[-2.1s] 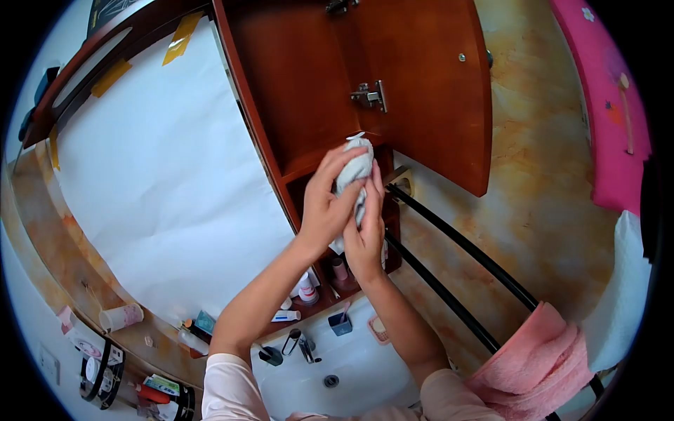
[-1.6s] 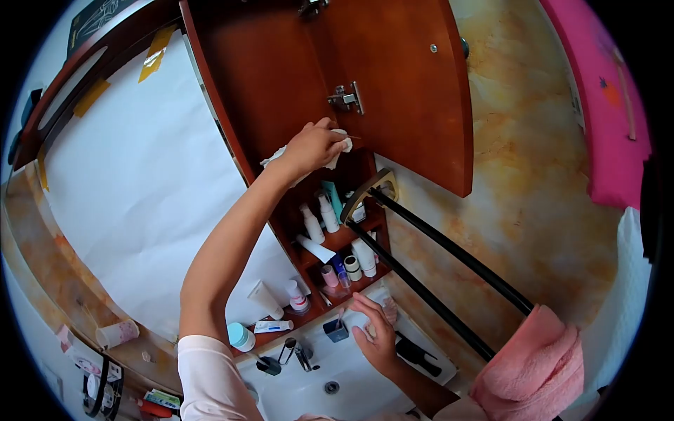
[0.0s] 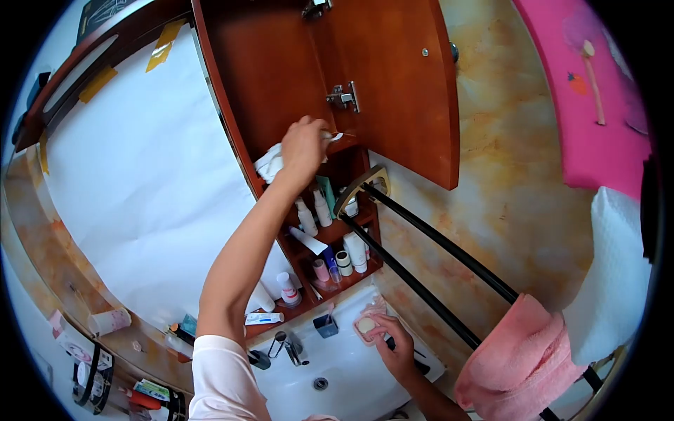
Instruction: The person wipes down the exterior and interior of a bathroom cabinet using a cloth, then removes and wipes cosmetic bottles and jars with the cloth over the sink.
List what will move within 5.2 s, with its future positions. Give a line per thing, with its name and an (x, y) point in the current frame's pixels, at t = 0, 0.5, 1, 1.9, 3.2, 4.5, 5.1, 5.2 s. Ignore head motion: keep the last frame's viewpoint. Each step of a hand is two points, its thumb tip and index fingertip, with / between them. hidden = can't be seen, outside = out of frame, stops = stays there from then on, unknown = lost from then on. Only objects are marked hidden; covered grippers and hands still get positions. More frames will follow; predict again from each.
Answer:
white cleaning cloth: (274, 162) (287, 152) (297, 149) (298, 148) (277, 149) stops
left hand: (328, 141)/(325, 131) (342, 141)/(341, 134) (349, 140)/(345, 136) (348, 139)/(348, 134) (332, 150)/(350, 141) (328, 153)/(346, 143) (333, 150)/(347, 142) (333, 150)/(345, 143)
right hand: (376, 337)/(376, 319) (362, 335)/(358, 320) (364, 335)/(360, 320) (357, 341)/(355, 324) (356, 337)/(351, 321) stops

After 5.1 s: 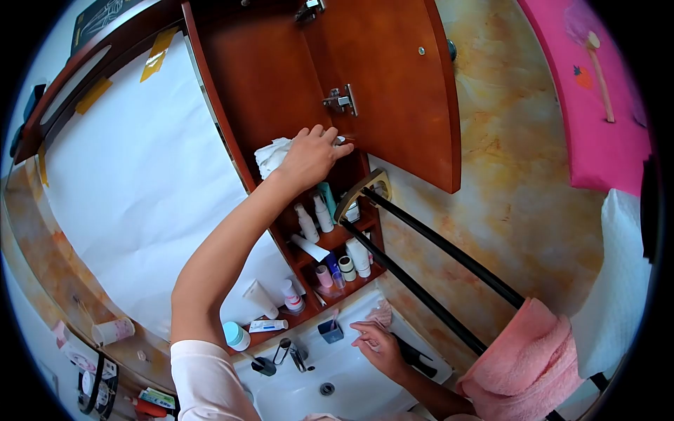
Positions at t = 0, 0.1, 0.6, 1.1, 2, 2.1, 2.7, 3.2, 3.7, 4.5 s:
white cleaning cloth: (274, 157) (272, 158) (293, 154) (248, 178) (294, 152) (280, 159) (292, 264) (317, 186) (273, 153) (306, 189)
left hand: (331, 156)/(346, 147) (332, 156)/(344, 148) (350, 145)/(347, 130) (294, 170)/(300, 160) (349, 142)/(343, 131) (334, 141)/(329, 130) (293, 259)/(279, 243) (279, 281)/(257, 243) (271, 216)/(241, 186) (270, 216)/(240, 188)
right hand: (361, 343)/(354, 328) (363, 341)/(356, 326) (360, 336)/(354, 322) (352, 348)/(344, 335) (362, 345)/(357, 333) (365, 348)/(360, 334) (343, 328)/(351, 289) (314, 200)/(335, 162) (272, 161)/(276, 144) (314, 179)/(313, 172)

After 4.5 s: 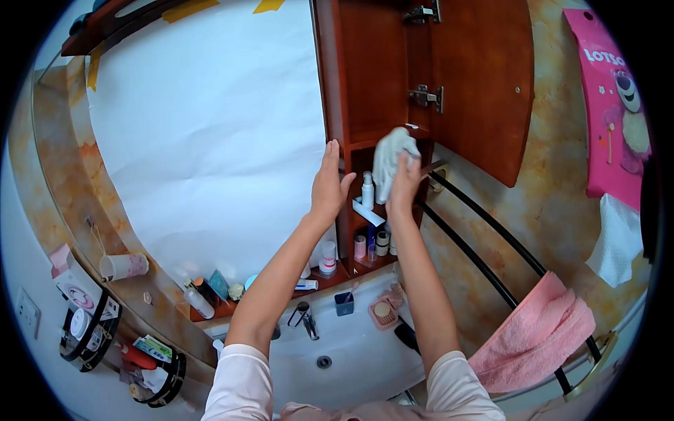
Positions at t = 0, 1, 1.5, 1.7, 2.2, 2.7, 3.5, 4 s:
white cleaning cloth: (392, 158) (372, 101) (379, 65) (370, 35) (354, 63) (363, 111) (361, 145) (322, 84)
left hand: (351, 174)/(332, 141) (312, 248)/(314, 233) (348, 157)/(329, 124) (348, 130)/(335, 103) (350, 130)/(336, 105) (333, 165)/(326, 139) (291, 288)/(290, 270) (297, 319)/(295, 304)
right hand: (404, 152)/(400, 146) (369, 115)/(382, 99) (378, 60)/(390, 54) (363, 39)/(379, 23) (344, 72)/(341, 55) (359, 110)/(361, 101) (361, 153)/(364, 131) (331, 85)/(317, 77)

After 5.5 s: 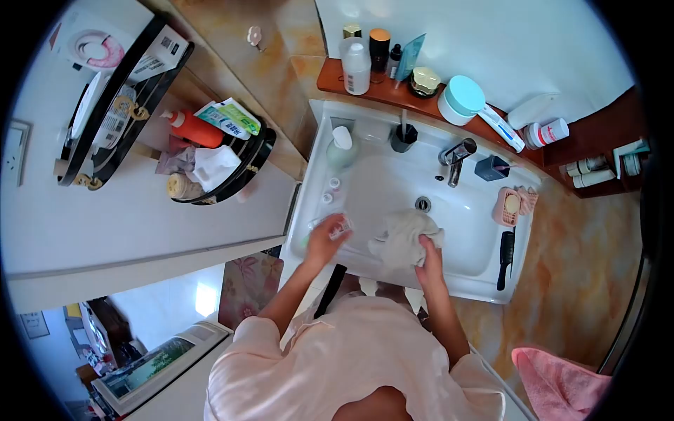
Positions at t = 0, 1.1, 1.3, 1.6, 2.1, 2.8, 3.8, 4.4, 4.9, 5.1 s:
white cleaning cloth: (405, 238) (477, 212) (514, 222) (534, 253) (557, 242) (565, 240) (562, 262) (535, 298) (525, 286) (519, 280)
pink bottle with white cap: (335, 186) (450, 240) (490, 247) (502, 264) (529, 251) (541, 250) (615, 246) hidden hidden hidden
left hand: (349, 235)/(342, 217) (448, 228)/(457, 218) (485, 230)/(497, 236) (508, 243)/(513, 257) (524, 226)/(532, 255) (539, 221)/(547, 254) (618, 238)/(614, 230) unknown
right hand: (419, 236)/(419, 227) (470, 209)/(472, 197) (524, 224)/(517, 212) (522, 255)/(532, 242) (561, 245)/(562, 235) (573, 239)/(571, 231) (572, 265)/(571, 258) (541, 295)/(542, 289) (529, 281)/(533, 276) (526, 275)/(530, 266)

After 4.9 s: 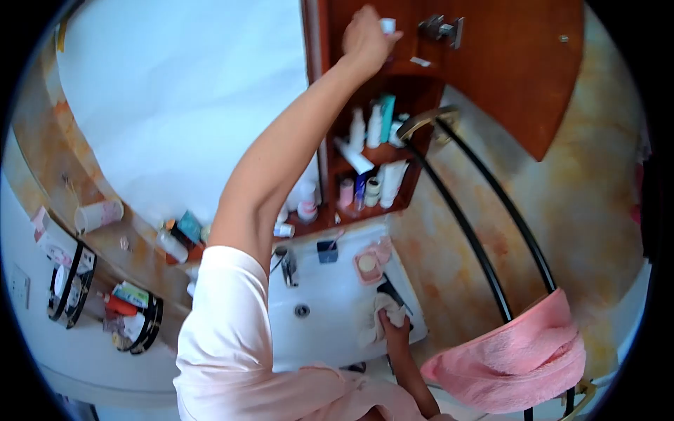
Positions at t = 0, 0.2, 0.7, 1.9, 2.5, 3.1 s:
white cleaning cloth: (380, 318) (367, 318) (314, 314) (298, 277) (345, 277) (355, 280)
small white bottle: (217, 334) (217, 334) (217, 334) (285, 294) (330, 291) (337, 292)
left hand: (398, 31)/(375, 18) (390, 107)/(373, 85) (203, 332)/(195, 330) (287, 303)/(282, 288) (329, 303)/(328, 284) (329, 302)/(335, 284)
right hand: (377, 312)/(387, 304) (365, 311)/(376, 300) (315, 305)/(324, 299) (294, 275)/(296, 267) (351, 275)/(353, 266) (357, 279)/(361, 266)

